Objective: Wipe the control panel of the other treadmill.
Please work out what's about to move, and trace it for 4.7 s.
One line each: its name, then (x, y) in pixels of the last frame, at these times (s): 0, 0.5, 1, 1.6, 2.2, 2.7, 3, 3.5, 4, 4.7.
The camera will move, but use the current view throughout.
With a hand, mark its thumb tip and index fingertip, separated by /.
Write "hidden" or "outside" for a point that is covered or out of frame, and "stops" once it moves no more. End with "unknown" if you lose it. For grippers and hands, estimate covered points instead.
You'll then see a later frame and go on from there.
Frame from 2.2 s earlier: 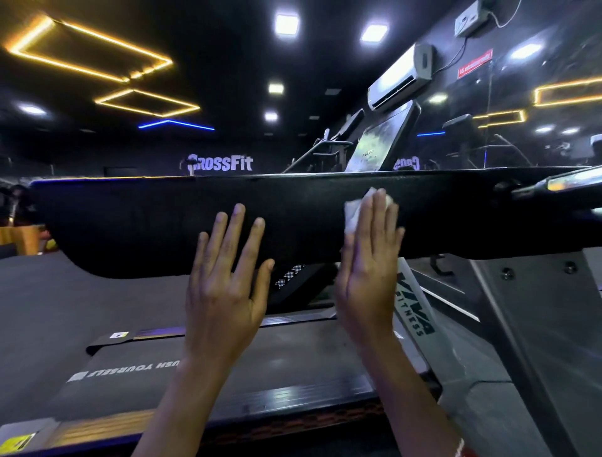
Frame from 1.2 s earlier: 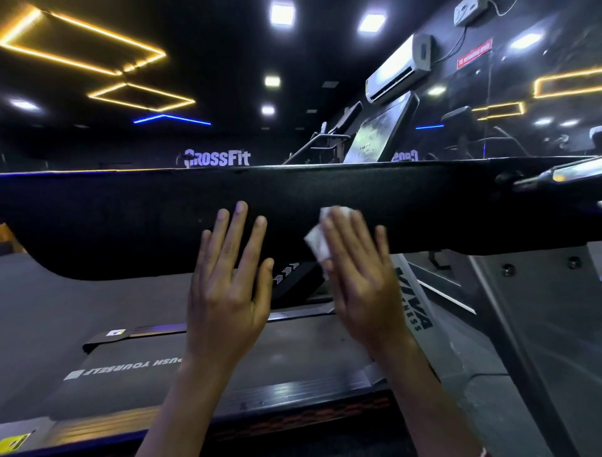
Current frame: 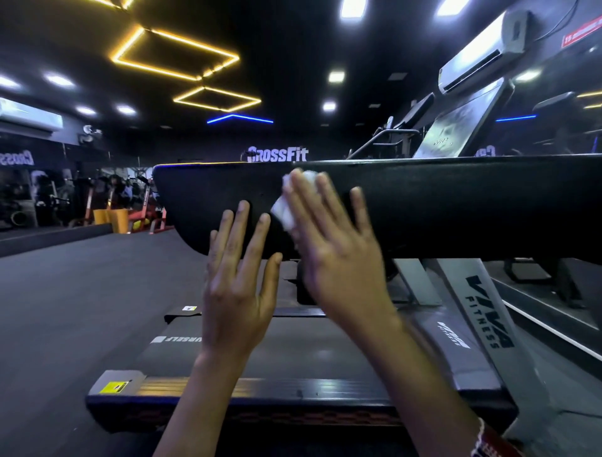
white cleaning wipe: (289, 203) (362, 182) (420, 216) (461, 207) (600, 217) (513, 217) (420, 187) (336, 228) (288, 234) (230, 183)
left hand: (271, 251)/(257, 214) (269, 252)/(256, 215) (318, 250)/(310, 213) (408, 241)/(404, 203) (476, 236)/(472, 200) (444, 236)/(445, 199) (381, 237)/(375, 200) (301, 244)/(290, 205) (246, 247)/(228, 208) (203, 247)/(174, 209)
right hand: (308, 230)/(299, 178) (363, 209)/(381, 166) (413, 238)/(436, 198) (472, 227)/(482, 184) (591, 240)/outside (497, 237)/(525, 197) (424, 214)/(436, 168) (355, 250)/(353, 206) (306, 257)/(295, 212) (236, 219)/(227, 163)

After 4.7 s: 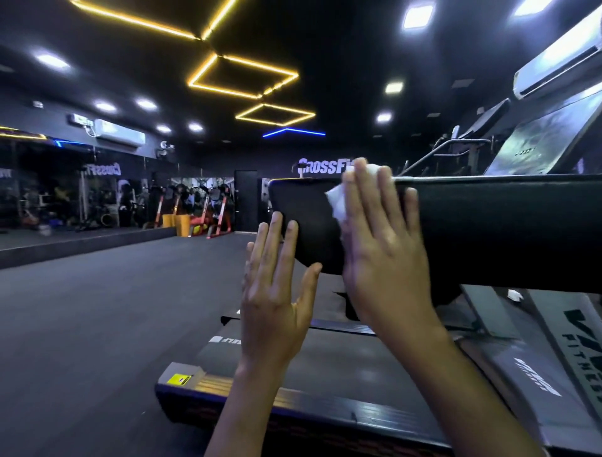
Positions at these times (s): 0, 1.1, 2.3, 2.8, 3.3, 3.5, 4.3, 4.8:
white cleaning wipe: (342, 198) (369, 210) outside outside outside outside hidden hidden
left hand: (310, 261)/(285, 222) (357, 263)/(334, 220) outside outside outside outside outside outside
right hand: (344, 235)/(342, 178) (386, 234)/(381, 182) outside outside outside outside unknown

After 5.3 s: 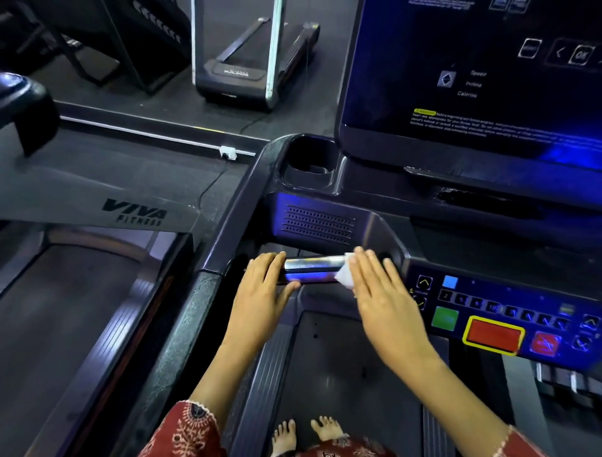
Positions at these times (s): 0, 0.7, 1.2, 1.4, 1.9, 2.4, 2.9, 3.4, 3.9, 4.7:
white cleaning wipe: (346, 272) (302, 271) (247, 289) (202, 308) (203, 293) (177, 344) (139, 438) (160, 386) (208, 281) (254, 193)
left hand: (295, 277)/(279, 255) (241, 295)/(237, 270) (213, 324)/(202, 293) (198, 338)/(183, 316) (184, 368)/(159, 348) outside outside (153, 456)/(124, 433) (202, 314)/(186, 287) (245, 213)/(239, 184)
right hand: (373, 291)/(358, 252) (321, 277)/(310, 251) (268, 289)/(245, 272) (205, 324)/(201, 289) (214, 292)/(200, 271) (191, 351)/(170, 319) (138, 454)/(117, 422) (170, 380)/(157, 348) (218, 287)/(217, 262) (270, 195)/(265, 165)

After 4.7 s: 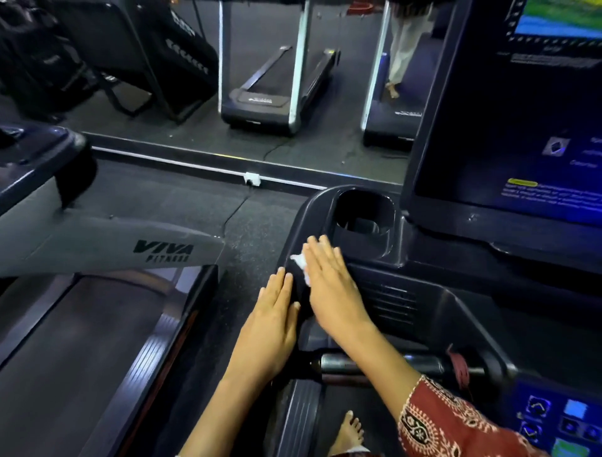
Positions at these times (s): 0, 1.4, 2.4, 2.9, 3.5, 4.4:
white cleaning wipe: (301, 263) (378, 275) (358, 358) (464, 382) outside outside
left hand: (295, 294)/(287, 258) (359, 292)/(358, 261) (303, 404)/(301, 364) (369, 413)/(365, 361) (492, 426)/(483, 364) (561, 446)/(553, 383)
right hand: (320, 266)/(314, 231) (402, 285)/(379, 253) (371, 394)/(367, 357) (515, 425)/(491, 373) (597, 439)/outside outside

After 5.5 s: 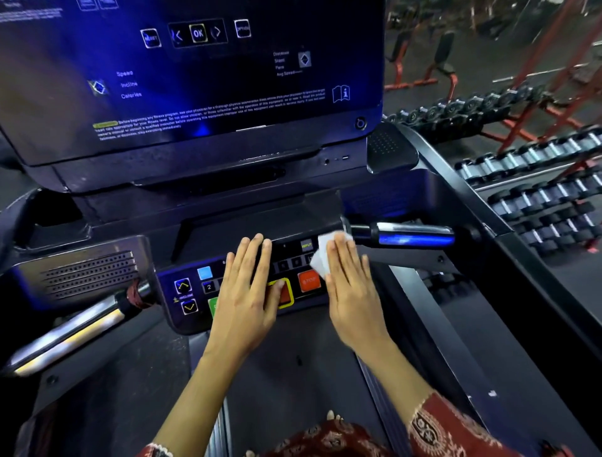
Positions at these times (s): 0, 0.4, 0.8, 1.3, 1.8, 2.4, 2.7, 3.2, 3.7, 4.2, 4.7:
white cleaning wipe: (324, 254) (326, 271) (304, 282) (276, 289) (216, 286) (194, 269) (308, 237) (354, 227) (395, 237) (422, 239) (445, 236)
left hand: (279, 274)/(262, 238) (280, 275)/(263, 239) (268, 286)/(256, 248) (198, 320)/(179, 282) (167, 321)/(145, 279) (178, 297)/(174, 258) (234, 278)/(229, 247) (306, 252)/(298, 224) (356, 238)/(349, 213) (375, 238)/(366, 217) (390, 240)/(378, 219)
right hand: (331, 272)/(335, 239) (336, 286)/(334, 256) (314, 301)/(309, 268) (275, 318)/(269, 282) (225, 309)/(222, 270) (204, 273)/(202, 248) (313, 239)/(317, 218) (362, 234)/(361, 212) (408, 234)/(409, 219) (427, 241)/(426, 221) (446, 245)/(446, 226)

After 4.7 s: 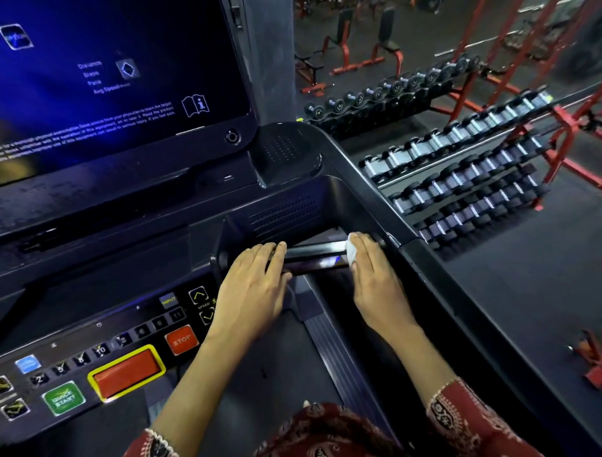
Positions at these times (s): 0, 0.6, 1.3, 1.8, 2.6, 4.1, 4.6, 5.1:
white cleaning wipe: (352, 250) (334, 258) (301, 259) (302, 255) (383, 235) outside outside outside
left hand: (283, 269)/(272, 243) (284, 268)/(272, 241) (233, 277)/(223, 250) (243, 279)/(234, 253) (373, 251)/(377, 220) (533, 432)/(546, 394) outside outside
right hand: (352, 261)/(353, 237) (336, 274)/(339, 242) (305, 268)/(308, 239) (314, 264)/(314, 240) (396, 252)/(405, 215) outside outside outside

